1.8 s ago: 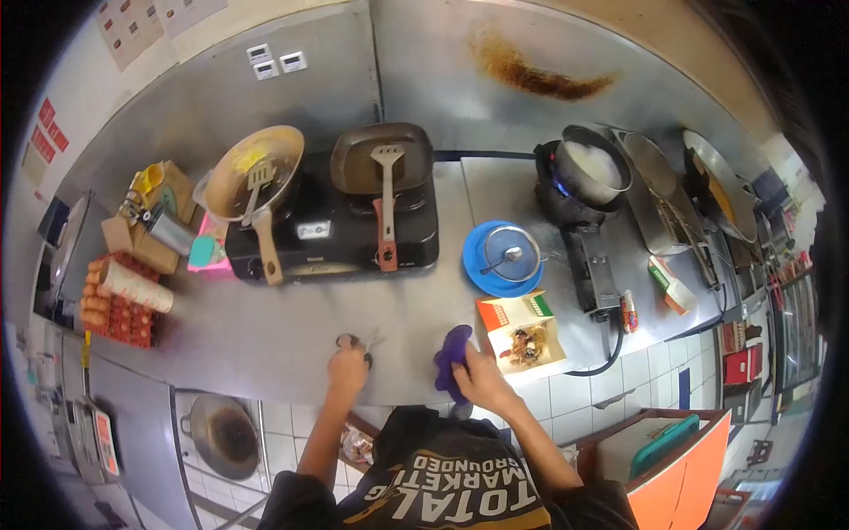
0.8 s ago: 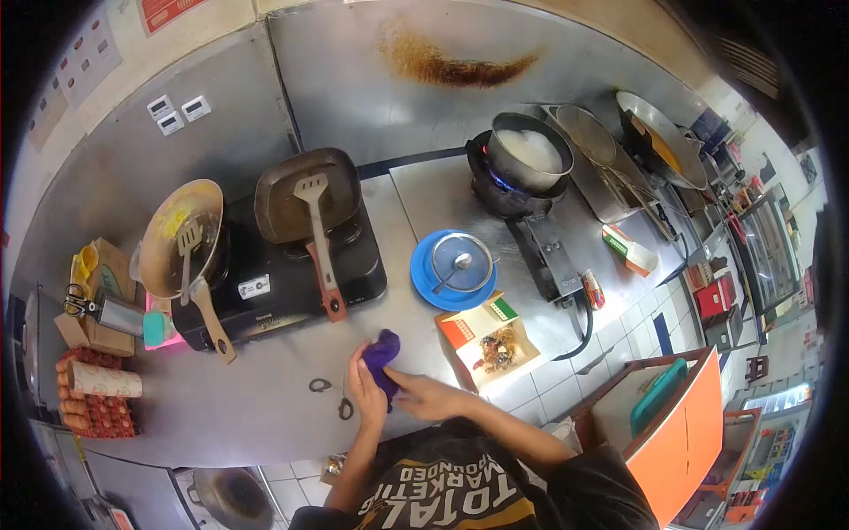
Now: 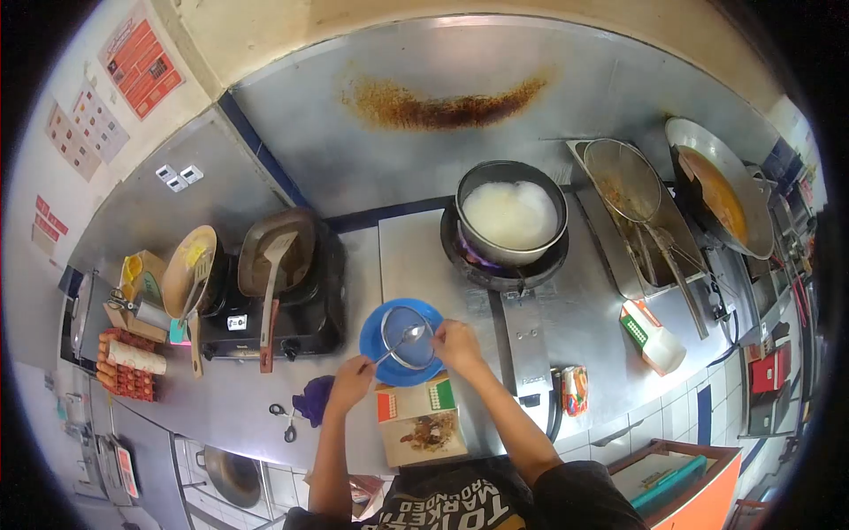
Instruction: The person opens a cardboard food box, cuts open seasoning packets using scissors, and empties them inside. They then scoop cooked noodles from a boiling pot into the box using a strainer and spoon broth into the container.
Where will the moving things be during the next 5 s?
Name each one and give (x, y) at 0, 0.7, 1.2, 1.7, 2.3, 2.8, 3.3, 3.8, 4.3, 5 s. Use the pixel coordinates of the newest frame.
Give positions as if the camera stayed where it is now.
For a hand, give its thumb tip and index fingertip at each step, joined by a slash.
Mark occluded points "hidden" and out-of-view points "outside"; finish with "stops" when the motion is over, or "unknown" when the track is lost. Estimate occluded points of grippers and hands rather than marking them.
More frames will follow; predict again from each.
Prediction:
small round mesh strainer: (409, 337) (517, 171) (515, 190) (512, 179) (499, 216) (498, 216) (518, 193) (539, 156) (546, 169) (538, 185)
metal spoon: (399, 344) (469, 211) (455, 193) (447, 194) (429, 213) (435, 207) (446, 190) (497, 221) (487, 183) (517, 94)
left hand: (372, 366)/(371, 370) (429, 229)/(430, 234) (411, 207)/(412, 211) (403, 208)/(403, 214) (384, 230)/(382, 234) (387, 223)/(384, 230) (402, 207)/(401, 212) (458, 232)/(463, 240) (461, 198)/(469, 206) (484, 101)/(489, 112)
right hand: (432, 338)/(439, 335) (533, 191)/(530, 185) (542, 178)/(540, 181) (539, 176)/(539, 175) (533, 199)/(531, 202) (534, 201)/(529, 204) (556, 186)/(552, 189) (584, 163)/(579, 165) (590, 183)/(584, 186) (582, 194)/(576, 197)

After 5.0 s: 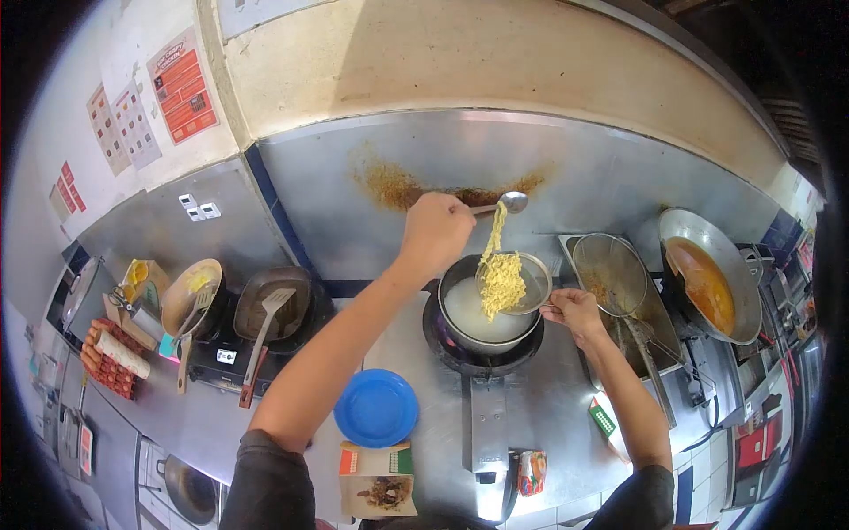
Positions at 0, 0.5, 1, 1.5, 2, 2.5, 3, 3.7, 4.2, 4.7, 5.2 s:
small round mesh strainer: (515, 284) (515, 281) (503, 281) (385, 461) (358, 502) (335, 506) (369, 502) (496, 273) (499, 291) (483, 315) (491, 303)
metal spoon: (495, 207) (500, 257) (400, 379) (310, 473) (335, 507) (321, 505) (311, 502) (346, 480) (380, 457) (384, 446) (390, 440)
left hand: (461, 214)/(467, 222) (473, 272)/(474, 264) (409, 291)/(409, 289) (287, 472)/(291, 471) (315, 511)/(316, 511) (311, 511)/(309, 510) (303, 504)/(302, 503) (310, 487)/(319, 495) (340, 471)/(349, 480) (344, 461)/(353, 470) (346, 454)/(355, 462)
right hand: (554, 295)/(549, 297) (555, 294)/(549, 296) (553, 305)/(548, 303) (434, 479)/(432, 472) (395, 520)/(386, 509) outside/(354, 523) (398, 526)/(396, 516) (524, 274)/(523, 270) (521, 271)/(518, 271) (507, 290)/(505, 291) (516, 281)/(512, 281)

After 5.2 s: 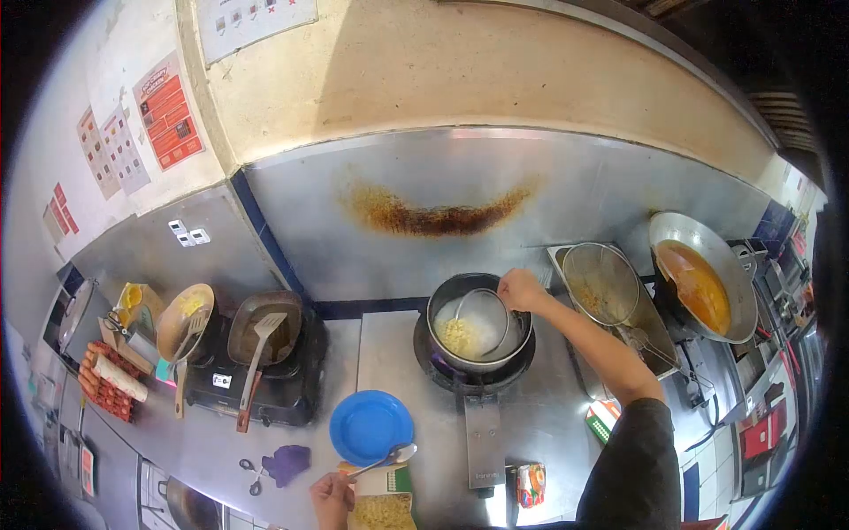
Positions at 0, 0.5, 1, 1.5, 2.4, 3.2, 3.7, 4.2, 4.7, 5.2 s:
small round mesh strainer: (480, 322) (485, 311) (486, 300) (490, 304) (496, 312) (490, 319) (497, 310) (499, 315) (546, 320) (494, 294)
metal spoon: (385, 461) (382, 459) (383, 459) (409, 456) (466, 480) (475, 515) (430, 513) (398, 454) (418, 400) (450, 308)
left hand: (342, 476)/(351, 484) (341, 473)/(348, 484) (340, 474)/(350, 484) (385, 483)/(392, 485) (492, 494)/(483, 501) (469, 522)/(457, 521) (421, 512)/(415, 512) (381, 478)/(383, 480) (409, 435)/(419, 441) (430, 321)/(435, 313)
right hand: (504, 299)/(500, 298) (507, 296)/(508, 296) (501, 304)/(500, 300) (512, 293)/(509, 290) (511, 283)/(508, 281) (505, 295)/(504, 295) (506, 302)/(507, 302) (538, 302)/(536, 299) (579, 348)/(578, 345) (518, 281)/(517, 283)

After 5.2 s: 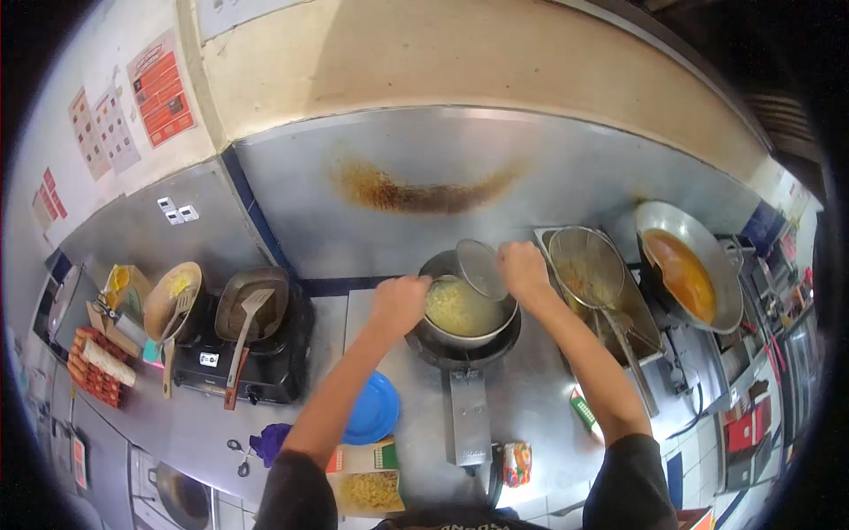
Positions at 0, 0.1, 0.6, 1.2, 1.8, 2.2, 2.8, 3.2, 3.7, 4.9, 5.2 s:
small round mesh strainer: (482, 269) (483, 268) (468, 282) (451, 308) (456, 297) (462, 280) (506, 251) (509, 247) (498, 257) (366, 481) (340, 500)
metal spoon: (438, 281) (448, 275) (443, 299) (397, 279) (395, 298) (434, 276) (475, 246) (474, 241) (451, 266) (322, 509) (326, 510)
left hand: (418, 294)/(422, 286) (433, 279)/(435, 275) (422, 294)/(427, 295) (367, 285)/(373, 285) (356, 314)/(362, 305) (407, 286)/(416, 280) (439, 253)/(451, 243) (436, 244)/(445, 238) (417, 276)/(422, 271) (301, 517)/(305, 512) (311, 526)/(312, 520)
right hand: (506, 257)/(504, 259) (504, 259)/(504, 261) (492, 270)/(492, 272) (489, 297)/(491, 297) (488, 287)/(484, 288) (498, 273)/(496, 275) (549, 253)/(546, 253) (554, 254)/(549, 254) (544, 266)/(539, 266) (407, 483)/(405, 478) (385, 513)/(369, 504)

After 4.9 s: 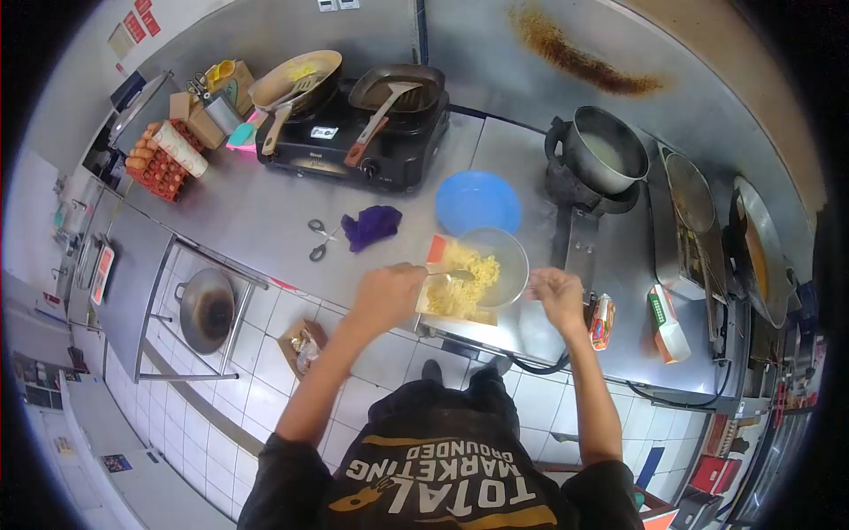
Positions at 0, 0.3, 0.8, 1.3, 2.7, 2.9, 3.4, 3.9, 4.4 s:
small round mesh strainer: (488, 268) (469, 271) (493, 260) (646, 165) (614, 135) (632, 147) (590, 146) (614, 131) (620, 135)
metal spoon: (448, 274) (441, 285) (432, 285) (462, 245) (532, 193) (533, 194) (525, 202) (523, 206) (531, 213)
left hand: (416, 281)/(421, 277) (410, 305)/(415, 298) (412, 305)/(417, 297) (429, 269)/(436, 272) (504, 212)/(506, 220) (506, 211)/(506, 217) (496, 220)/(498, 225) (495, 225)/(498, 232) (496, 231)/(498, 218)
right hand: (534, 279)/(530, 275) (513, 298)/(504, 280) (536, 291)/(531, 275) (682, 195)/(679, 192) (643, 128)/(640, 127) (646, 130)/(646, 129) (622, 139)/(621, 140) (644, 135)/(641, 133) (638, 130)/(634, 127)

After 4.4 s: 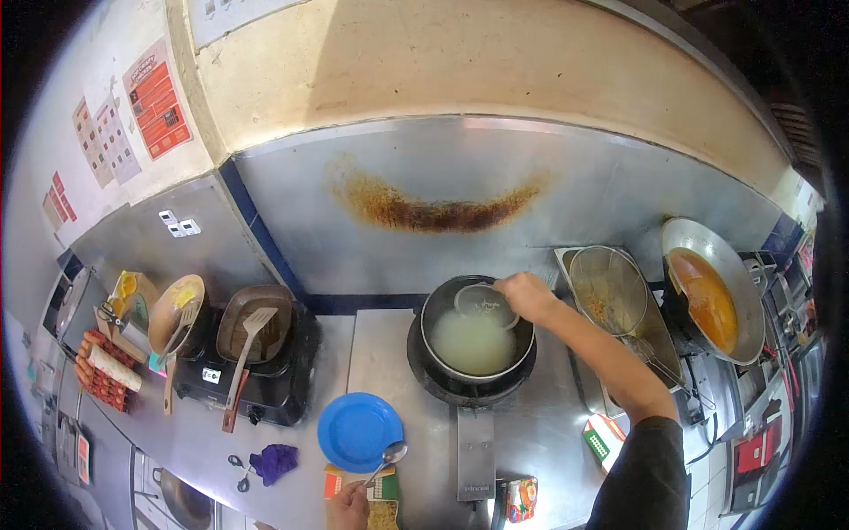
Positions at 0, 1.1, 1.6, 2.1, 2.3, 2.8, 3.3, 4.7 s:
small round mesh strainer: (487, 307) (469, 318) (353, 488) outside outside (342, 486) (370, 433) (370, 433)
metal spoon: (385, 464) (364, 460) (316, 503) outside outside (308, 511) (359, 437) (359, 437)
left hand: (357, 484)/(356, 473) (340, 487)/(350, 485) (295, 526)/(303, 523) outside outside (283, 526)/(289, 523) (328, 457)/(334, 456) (472, 504)/(476, 515)
right hand: (506, 294)/(501, 292) (515, 299)/(508, 292) (382, 512)/(374, 504) outside outside (368, 512)/(368, 507) (424, 492)/(432, 489) (535, 485)/(535, 477)

